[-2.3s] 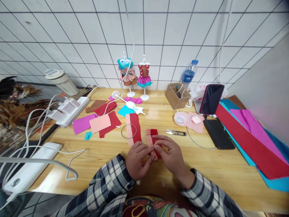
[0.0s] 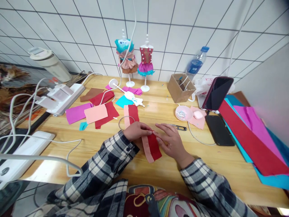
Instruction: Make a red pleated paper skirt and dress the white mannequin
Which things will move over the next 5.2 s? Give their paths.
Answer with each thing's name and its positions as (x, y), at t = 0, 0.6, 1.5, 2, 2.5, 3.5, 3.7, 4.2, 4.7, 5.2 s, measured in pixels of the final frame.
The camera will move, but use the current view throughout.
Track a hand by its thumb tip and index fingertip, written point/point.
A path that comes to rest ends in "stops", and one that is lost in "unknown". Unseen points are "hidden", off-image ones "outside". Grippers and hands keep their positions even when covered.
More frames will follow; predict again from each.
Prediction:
red and pink paper strip: (151, 146) (151, 148) (153, 146) (154, 144) (154, 142) (155, 143) (156, 144) (156, 144) (154, 144) (156, 131)
left hand: (153, 133)/(153, 133) (154, 135)/(154, 135) (154, 132)/(155, 132) (152, 131)/(152, 128) (149, 129)/(150, 129) (151, 131)/(151, 131) (150, 131)/(152, 132) (149, 135)/(152, 134) (153, 133)/(153, 122) (151, 123)/(152, 122)
right hand: (158, 139)/(152, 133) (160, 136)/(154, 134) (158, 131)/(156, 130) (158, 131)/(158, 131) (160, 129)/(157, 125) (160, 131)/(156, 131) (160, 132)/(157, 132) (166, 131)/(160, 130) (158, 132)/(159, 132) (159, 123)/(156, 123)

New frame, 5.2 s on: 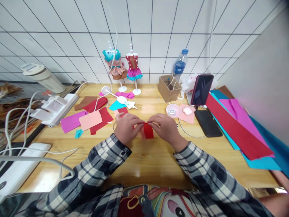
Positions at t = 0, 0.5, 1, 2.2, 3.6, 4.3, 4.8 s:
red and pink paper strip: (147, 130) (153, 125) (152, 127) (152, 126) (153, 127) (150, 138) (149, 143)
left hand: (143, 123)/(143, 122) (149, 137)/(151, 131) (149, 136)/(150, 137) (149, 134)/(151, 136) (149, 132)/(150, 133) (148, 135)/(148, 137) (149, 144)/(148, 143)
right hand: (149, 122)/(147, 123) (157, 134)/(155, 133) (156, 138)/(155, 133) (156, 134)/(157, 132) (155, 136)/(154, 133) (154, 136)/(152, 137) (150, 137)/(151, 139)

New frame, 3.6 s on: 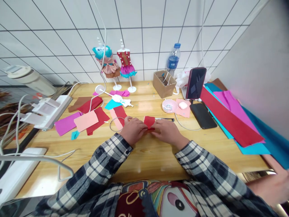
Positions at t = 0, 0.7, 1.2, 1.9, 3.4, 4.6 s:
red and pink paper strip: (149, 124) (147, 134) (146, 139) (147, 141) (148, 140) (144, 119)
left hand: (146, 128)/(147, 130) (144, 131)/(145, 133) (146, 139)/(145, 139) (142, 130)/(142, 131) (142, 134)/(143, 134) (138, 121)/(143, 120)
right hand: (152, 132)/(151, 129) (151, 132)/(149, 133) (147, 133)/(148, 135) (149, 129)/(146, 130) (152, 128)/(150, 128) (150, 122)/(145, 119)

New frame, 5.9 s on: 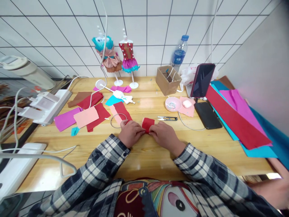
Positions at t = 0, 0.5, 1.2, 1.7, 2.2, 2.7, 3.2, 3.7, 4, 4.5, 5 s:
red and pink paper strip: (148, 125) (148, 124) (147, 124) (149, 132) (150, 133) (150, 138) (148, 135) (149, 135) (150, 135) (149, 134) (148, 131)
left hand: (144, 131)/(145, 132) (143, 129)/(145, 128) (144, 129)/(146, 132) (147, 130)/(147, 132) (148, 131)/(147, 128) (145, 130)/(145, 130) (144, 127)/(144, 127) (144, 127)/(144, 129) (143, 131)/(146, 130) (143, 130)/(145, 130) (142, 122)/(144, 124)
right hand: (151, 132)/(150, 131) (151, 131)/(152, 132) (150, 132)/(150, 130) (153, 130)/(151, 132) (152, 129)/(149, 130) (151, 131)/(150, 131) (152, 127)/(149, 127) (154, 127)/(150, 128) (156, 129)/(151, 129) (162, 130)/(153, 126) (150, 123)/(150, 123)

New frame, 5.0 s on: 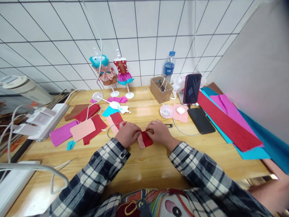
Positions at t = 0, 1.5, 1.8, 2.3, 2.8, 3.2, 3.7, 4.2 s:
thin roll of tape: (115, 131) (115, 131) (115, 131) (115, 131) (115, 131) (115, 130) (115, 130) (109, 128)
left hand: (139, 132)/(141, 133) (138, 134)/(141, 135) (140, 131)/(142, 133) (142, 129)/(141, 127) (141, 129)/(142, 130) (125, 132)/(126, 130) (114, 137)/(115, 137) (110, 135)/(110, 135)
right hand: (147, 132)/(147, 132) (151, 134)/(145, 132) (157, 131)/(148, 126) (152, 135)/(147, 136) (148, 130)/(145, 127) (150, 128)/(147, 126) (152, 126)/(150, 122) (148, 128)/(144, 123)

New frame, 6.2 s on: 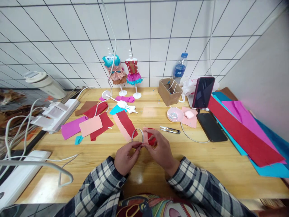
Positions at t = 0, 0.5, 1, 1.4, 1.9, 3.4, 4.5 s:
thin roll of tape: (138, 137) (140, 141) (116, 127) (120, 129) stops
left hand: (138, 147)/(140, 145) (140, 148)/(142, 147) (122, 135)/(123, 133) (137, 143)/(137, 144) (140, 143)/(142, 145) (147, 138)/(147, 139) (145, 140)/(147, 141)
right hand: (144, 144)/(146, 133) (144, 146)/(143, 146) (144, 145)/(144, 146) (142, 144)/(144, 147) (148, 141)/(147, 136) (149, 137)/(147, 138) (148, 138)/(147, 140)

